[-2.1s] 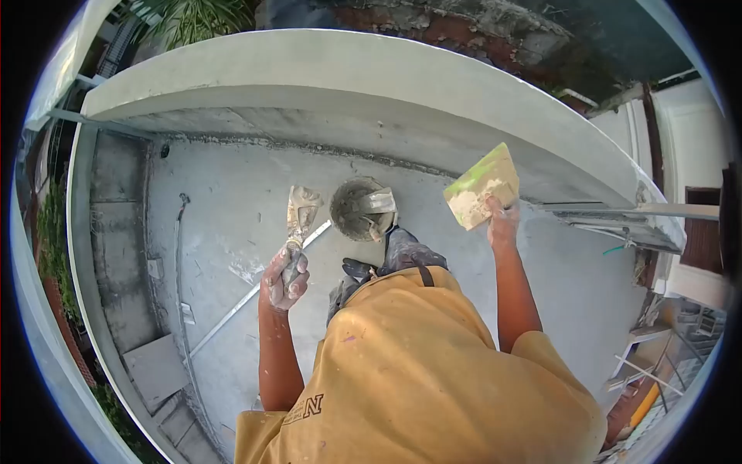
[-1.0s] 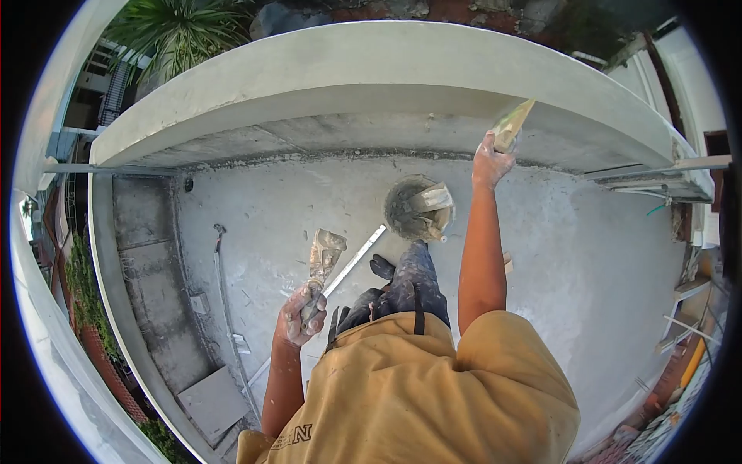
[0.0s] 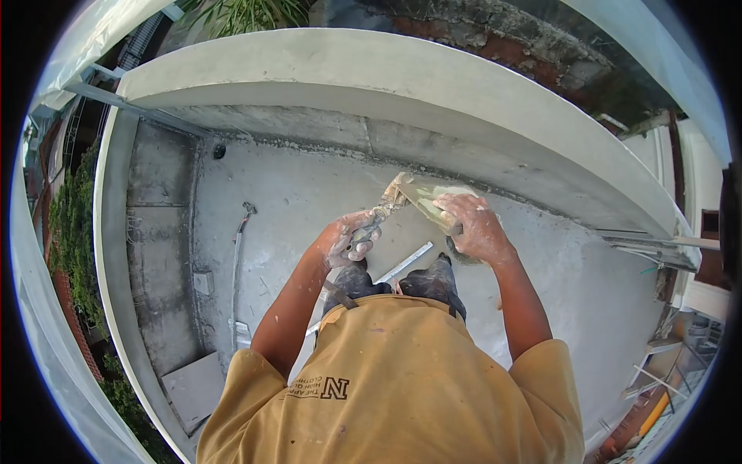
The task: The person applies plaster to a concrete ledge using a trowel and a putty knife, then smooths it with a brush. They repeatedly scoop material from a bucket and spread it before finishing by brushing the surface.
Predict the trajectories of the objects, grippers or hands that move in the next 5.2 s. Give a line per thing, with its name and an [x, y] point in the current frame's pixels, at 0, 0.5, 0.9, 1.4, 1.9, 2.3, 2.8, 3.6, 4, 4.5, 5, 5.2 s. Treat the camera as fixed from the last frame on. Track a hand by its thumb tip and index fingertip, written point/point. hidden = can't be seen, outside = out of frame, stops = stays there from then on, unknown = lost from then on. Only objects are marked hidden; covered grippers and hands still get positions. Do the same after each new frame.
metal putty knife: [390, 202] [320, 151] [334, 174] [327, 186] [334, 176] [341, 175] [356, 171] [355, 168] [339, 171] [277, 158] [233, 121] [251, 173]
wide green plastering trowel: [429, 205] [454, 143] [432, 80] [434, 88] [403, 56] [484, 94] [518, 105] [536, 121] [501, 98] [283, 119] [311, 37] [307, 65]
left hand: [366, 212]/[377, 218] [302, 166]/[313, 165] [323, 191]/[334, 186] [320, 205]/[329, 200] [328, 192]/[338, 188] [334, 193]/[345, 188] [347, 187]/[357, 183] [345, 187]/[356, 183] [331, 190]/[342, 188] [265, 175]/[278, 171] [228, 135]/[239, 132] [246, 189]/[257, 183]
right hand: [458, 234]/[439, 205] [464, 143]/[469, 112] [452, 90]/[440, 75] [457, 98]/[442, 85] [434, 61]/[406, 53] [513, 107]/[484, 95] [544, 119]/[518, 100] [554, 138]/[536, 120] [490, 92]/[497, 83] [316, 115]/[291, 107] [332, 36]/[323, 34] [326, 66]/[317, 61]

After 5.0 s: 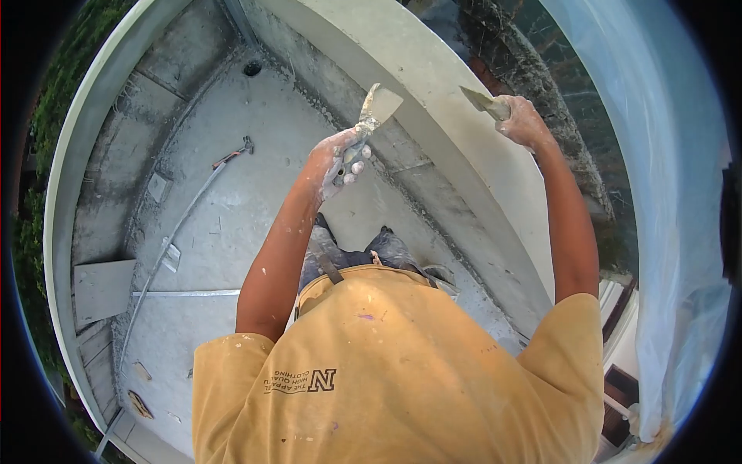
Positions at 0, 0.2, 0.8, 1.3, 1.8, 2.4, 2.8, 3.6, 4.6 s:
metal putty knife: [370, 119] [335, 171] [326, 195] [319, 199] [337, 203] [347, 207] [366, 209] [387, 206] [377, 236]
wide green plastering trowel: [485, 103] [451, 112] [412, 65] [411, 71] [436, 96] [461, 115] [470, 129] [506, 169] [477, 150]
left hand: [356, 131]/[366, 134] [322, 185]/[334, 184] [318, 211]/[328, 206] [311, 219]/[320, 215] [329, 220]/[339, 217] [339, 224]/[347, 221] [358, 226]/[365, 223] [376, 223]/[384, 219] [363, 255]/[373, 252]
right hand: [503, 125]/[494, 110] [468, 131]/[461, 117] [442, 73]/[423, 62] [440, 75]/[423, 67] [455, 110]/[436, 95] [479, 122]/[461, 108] [478, 141]/[466, 125] [524, 184]/[511, 167] [500, 162]/[481, 149]

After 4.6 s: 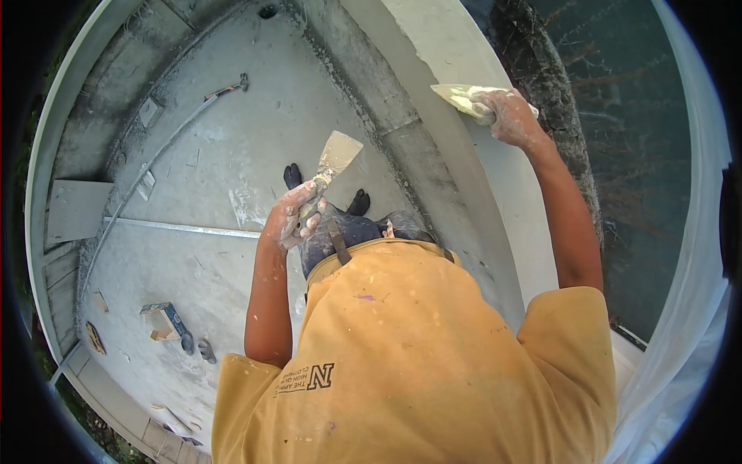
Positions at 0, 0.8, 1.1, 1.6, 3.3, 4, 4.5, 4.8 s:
metal putty knife: [330, 166] [347, 165] [347, 169] [363, 173] [242, 104] [390, 180] [353, 150] [283, 77]
wide green plastering trowel: [470, 100] [499, 139] [513, 179] [525, 218] outside [542, 238] [412, 185] [365, 144]
left hand: [309, 183]/[323, 185] [326, 181]/[336, 184] [328, 183]/[339, 185] [341, 184]/[352, 186] [230, 117]/[240, 122] [364, 181]/[368, 191] [319, 146]/[336, 158] [248, 83]/[271, 92]
right hand: [493, 119]/[474, 100] [515, 167]/[502, 139] [518, 201]/[510, 178] [526, 242]/[523, 216] [446, 16]/[445, 12] [536, 261]/[545, 238] [405, 212]/[415, 180] [369, 175]/[378, 152]

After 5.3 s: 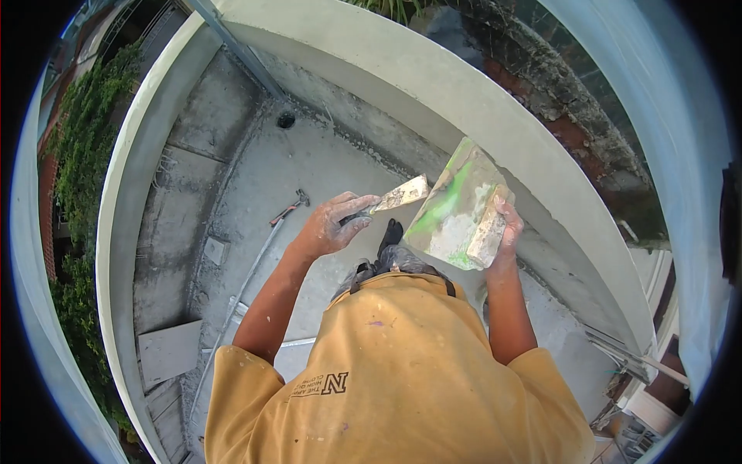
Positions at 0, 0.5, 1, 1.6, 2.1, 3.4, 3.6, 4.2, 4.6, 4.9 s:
metal putty knife: [390, 200] [312, 178] [314, 178] [303, 189] [300, 176] [389, 148] [394, 157] [366, 182] [347, 193] [325, 178]
wide green plastering trowel: [460, 209] [401, 81] [414, 79] [406, 60] [364, 41] [449, 97] [395, 76] [431, 98] [547, 136] [505, 117]
left hand: [365, 222]/[373, 199] [309, 199]/[307, 185] [310, 196]/[308, 185] [304, 207]/[301, 197] [299, 194]/[297, 185] [371, 162]/[385, 161] [381, 169]/[391, 168] [357, 194]/[367, 193] [341, 207]/[350, 205] [319, 191]/[329, 188]
right hand: [504, 197]/[487, 179] [431, 88]/[414, 78] [445, 89]/[425, 79] [417, 63]/[415, 57] [383, 49]/[372, 43] [468, 109]/[451, 91] [432, 83]/[412, 74] [452, 112]/[431, 100] [542, 140]/[544, 128] [498, 99]/[501, 98]

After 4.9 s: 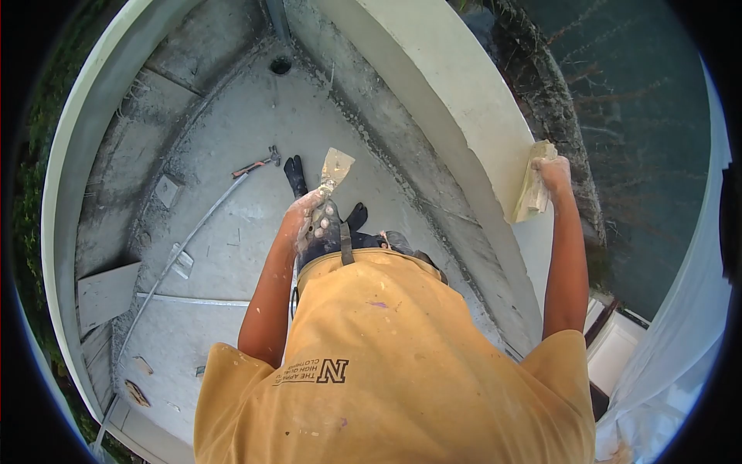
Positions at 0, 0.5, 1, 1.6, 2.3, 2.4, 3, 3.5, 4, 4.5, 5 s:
metal putty knife: [330, 179] [264, 125] [271, 126] [417, 226] [435, 283] [434, 290] [441, 318] [445, 315] [445, 316] [450, 319] [452, 329]
wide green plastering trowel: [533, 182] outside [417, 37] [526, 250] [453, 340] [459, 352] [443, 328] [442, 326] [441, 323] [453, 331] [474, 347]
left hand: [320, 194]/[331, 191] [252, 138]/[265, 136] [260, 139]/[272, 138] [393, 235]/[399, 236] [416, 291]/[417, 289] [420, 298]/[418, 296] [441, 322]/[435, 325] [447, 317]/[440, 321] [450, 320]/[436, 320] [452, 322]/[443, 324] [444, 331]/[439, 332]
right hand: [536, 164]/[537, 162] outside [451, 49]/[428, 34] [521, 272]/[531, 246] [462, 336]/[475, 330] [467, 350]/[473, 343] [441, 320]/[441, 317] [450, 327]/[448, 322] [441, 316]/[440, 312] [459, 333]/[457, 329] [467, 355]/[477, 351]

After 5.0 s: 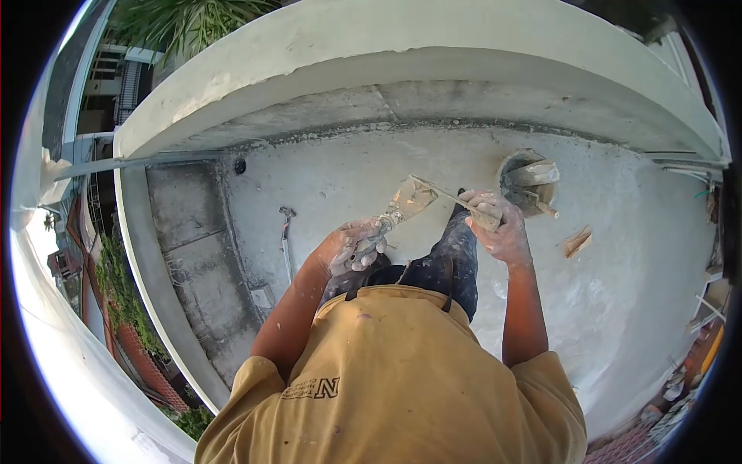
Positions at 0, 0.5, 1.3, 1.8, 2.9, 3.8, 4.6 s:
metal putty knife: [401, 209] [177, 246] [161, 247] [162, 254] [162, 231] [169, 241] [166, 234]
wide green plastering trowel: [461, 203] [236, 214] [129, 167] [101, 155] [117, 154] [119, 160] [123, 155]
left hand: [373, 222]/[387, 226] [180, 272]/[189, 258] [167, 260]/[166, 253] [166, 262]/[166, 259] [163, 237]/[166, 236] [170, 248]/[174, 246] [168, 242]/[171, 240]
right hand: [470, 222]/[473, 205] [242, 222]/[242, 198] [119, 157]/[126, 151] [100, 154]/[96, 153] [114, 144]/[112, 150] [116, 149]/[114, 155] [123, 145]/[121, 148]

